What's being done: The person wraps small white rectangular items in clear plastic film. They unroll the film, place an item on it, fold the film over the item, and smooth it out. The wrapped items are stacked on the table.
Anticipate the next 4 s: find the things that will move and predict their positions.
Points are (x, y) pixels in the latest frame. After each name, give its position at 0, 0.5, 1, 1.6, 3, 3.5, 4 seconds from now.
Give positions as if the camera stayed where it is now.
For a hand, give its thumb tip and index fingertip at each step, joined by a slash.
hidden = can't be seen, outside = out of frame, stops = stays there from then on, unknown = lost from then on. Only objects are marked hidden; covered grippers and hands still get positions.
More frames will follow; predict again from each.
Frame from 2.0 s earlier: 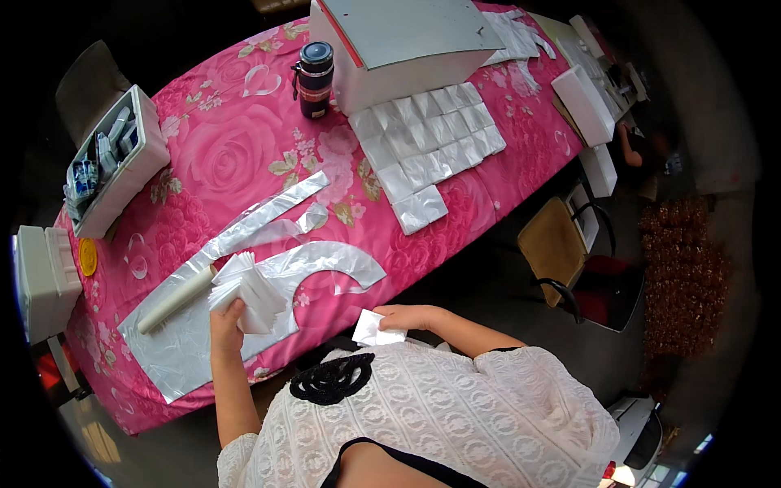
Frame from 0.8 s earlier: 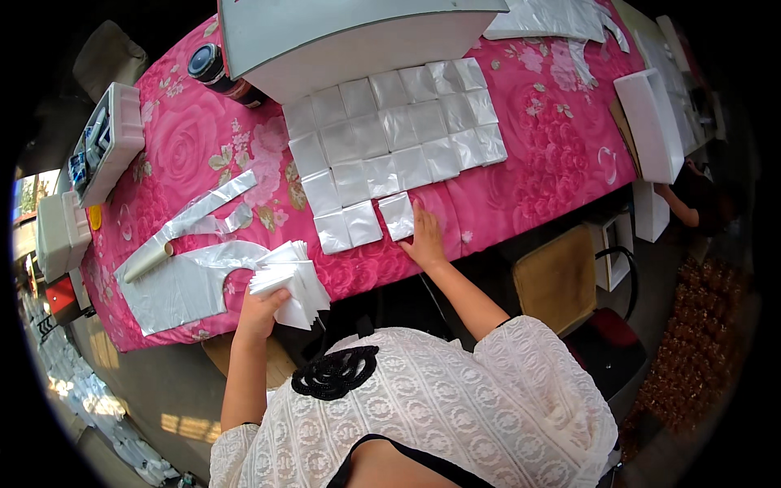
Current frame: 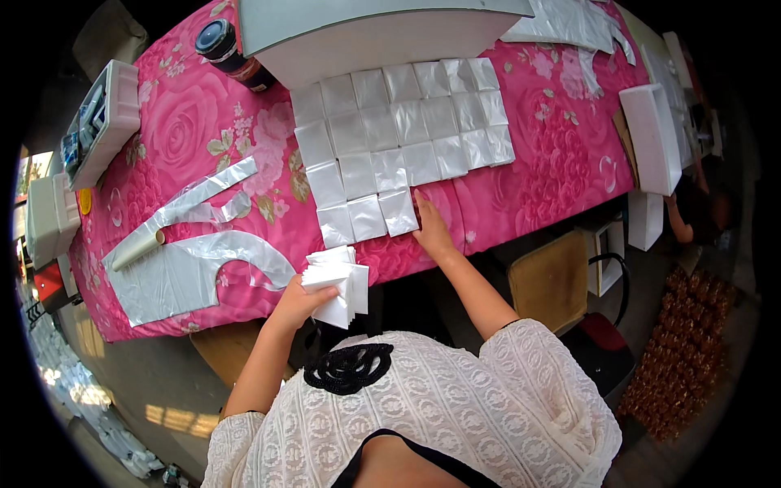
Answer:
folded white plastic square: hidden hidden hidden hidden (455, 216) (453, 198) (450, 198)
stack of folded white plastic squares: (337, 287) (355, 272) (405, 257) (395, 256) (418, 254) stops
left hand: (335, 291)/(335, 275) (356, 273)/(356, 262) (402, 252)/(403, 243) (386, 251)/(387, 242) (416, 247)/(415, 240) (410, 252)/(411, 249) (414, 252)/(414, 250)
right hand: (412, 227)/(417, 191) (415, 229)/(421, 196) (412, 251)/(406, 241) (427, 227)/(436, 213) (454, 226)/(450, 219) (449, 221)/(472, 192) (446, 221)/(473, 185)

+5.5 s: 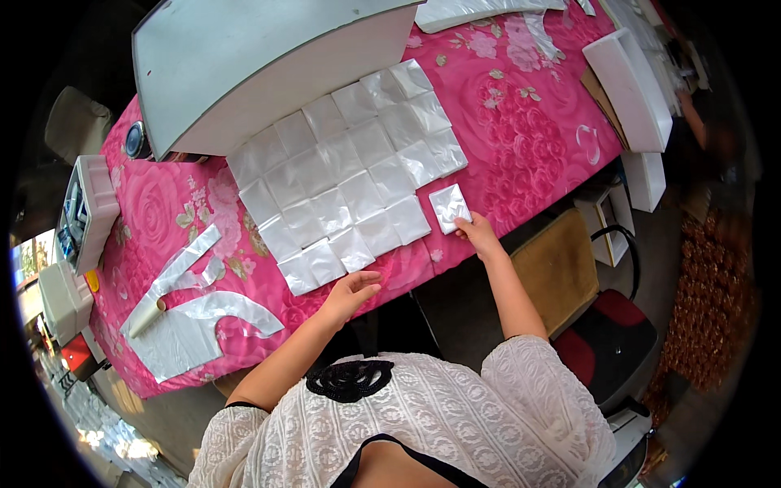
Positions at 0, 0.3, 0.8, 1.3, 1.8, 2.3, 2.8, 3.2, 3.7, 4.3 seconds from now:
right hand: (455, 218)/(453, 217) (445, 212)/(453, 205) (446, 206)/(459, 190) (360, 282)/(368, 264) (312, 324)/(309, 305) (323, 343)/(319, 327) (214, 353)/(200, 341) (190, 351)/(177, 334) (201, 321)/(190, 305) (153, 312)/(140, 303)

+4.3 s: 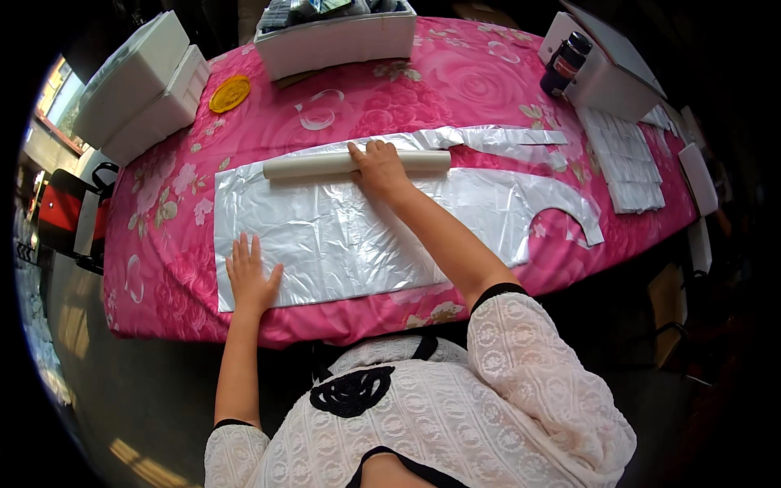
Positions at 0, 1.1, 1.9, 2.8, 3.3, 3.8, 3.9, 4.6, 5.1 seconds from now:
long cream-white tube: (356, 163) (560, 204) (560, 204) (379, 248) (405, 241) (417, 240) stops
thin translucent plastic apron: (397, 220) (397, 220) (397, 220) (397, 220) (409, 216) (407, 224) (404, 225) (346, 218) (340, 222)
left hand: (279, 268)/(253, 236) (185, 334)/(190, 340) (184, 332)/(196, 339) (361, 258)/(347, 223) (418, 251)/(412, 215) (443, 236)/(439, 221) (417, 232)/(418, 230) (264, 216)/(270, 197) (403, 240)/(396, 205)
right hand: (354, 177)/(351, 146) (555, 193)/(569, 171) (555, 192)/(571, 172) (398, 235)/(404, 205) (552, 193)/(554, 183) (447, 248)/(452, 239) (415, 280)/(419, 262) (423, 311)/(439, 313) (423, 252)/(434, 259)

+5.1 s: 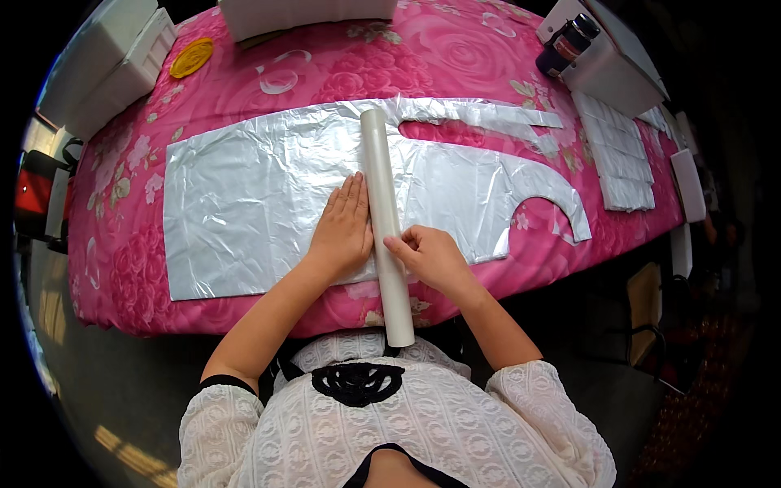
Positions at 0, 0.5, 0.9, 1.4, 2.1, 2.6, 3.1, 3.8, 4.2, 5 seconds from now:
long cream-white tube: (384, 223) (382, 216) (382, 216) (376, 226) (196, 247) (175, 239) (274, 212) (319, 253) (314, 281) (275, 332)
thin translucent plastic apron: (299, 198) (295, 195) (286, 195) (287, 200) (254, 207) (232, 190) (316, 139) (330, 209) (335, 235) (405, 181)
left hand: (368, 223)/(363, 182) (366, 226)/(364, 186) (375, 226)/(370, 183) (357, 221)/(347, 175) (194, 346)/(187, 327) (212, 349)/(231, 318) (282, 351)/(312, 323) (288, 304)/(304, 316) (291, 340)/(300, 339) (243, 386)/(249, 364)
right hand: (389, 239)/(403, 247) (325, 89)/(337, 72) (189, 300)/(175, 255) (395, 242)/(379, 198) (199, 271)/(183, 252) (172, 236)/(183, 208) (258, 215)/(261, 181) (322, 195)/(324, 181) (365, 158)/(363, 164) (468, 117)/(469, 120)

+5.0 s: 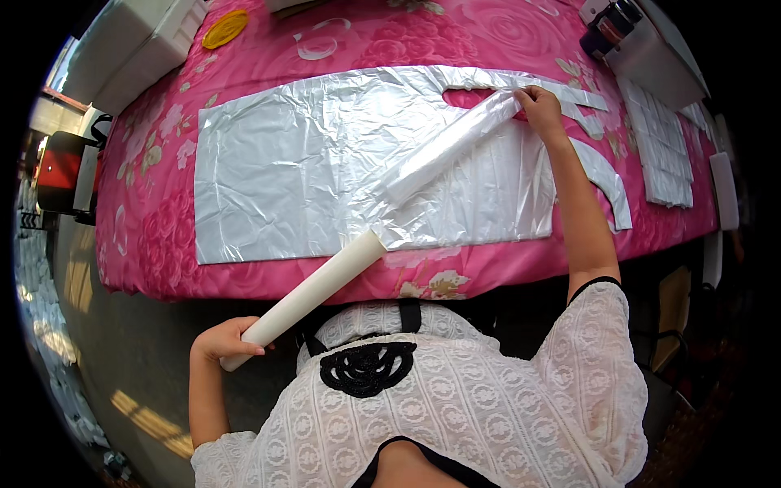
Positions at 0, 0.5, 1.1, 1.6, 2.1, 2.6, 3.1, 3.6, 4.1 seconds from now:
long cream-white tube: (305, 300) (386, 192) (405, 184) (439, 190) (396, 95) (393, 102) stops
thin translucent plastic apron: (445, 155) (391, 164) (395, 154) (397, 163) (394, 184) (398, 197) (396, 161) (391, 157) (393, 164)
left hand: (266, 354)/(275, 332) (342, 217)/(348, 185) (407, 289)/(404, 225) (409, 288)/(413, 227) (391, 286)/(411, 243) (381, 263)/(401, 235) (377, 187)/(368, 170) (403, 224)/(391, 178) (379, 196)/(388, 169)
right hand: (513, 92)/(514, 95) (428, 88)/(430, 89) (423, 197)/(418, 164) (466, 199)/(457, 171) (413, 103)/(400, 79) (420, 241)/(392, 219) (413, 184)/(412, 185) (410, 183)/(412, 153) (423, 174)/(396, 158)

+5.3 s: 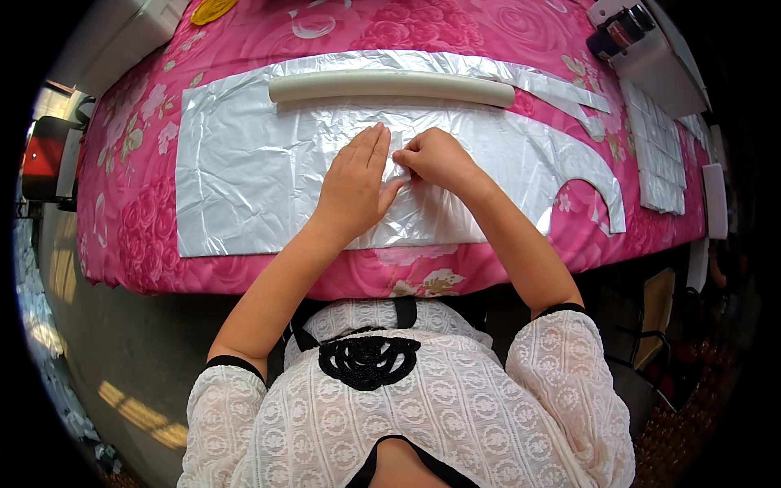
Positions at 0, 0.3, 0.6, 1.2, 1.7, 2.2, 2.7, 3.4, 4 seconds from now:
thin translucent plastic apron: (389, 159) (389, 160) (380, 162) (368, 147) (266, 145) (270, 14) (263, 11) (257, 6) (255, 4)
left hand: (396, 182)/(382, 129) (413, 195)/(379, 128) (383, 197)/(354, 145) (296, 294)/(305, 291) (230, 243)/(213, 221) (189, 149)/(179, 127) (212, 143)/(204, 121) stops
right hand: (398, 156)/(409, 172) (398, 172)/(412, 176) (403, 163)/(408, 140) (285, 304)/(272, 275) (281, 130)/(285, 130) (276, 18)/(278, 20) (265, 24)/(283, 7) (256, 22)/(278, 8) (295, 48)/(301, 29)

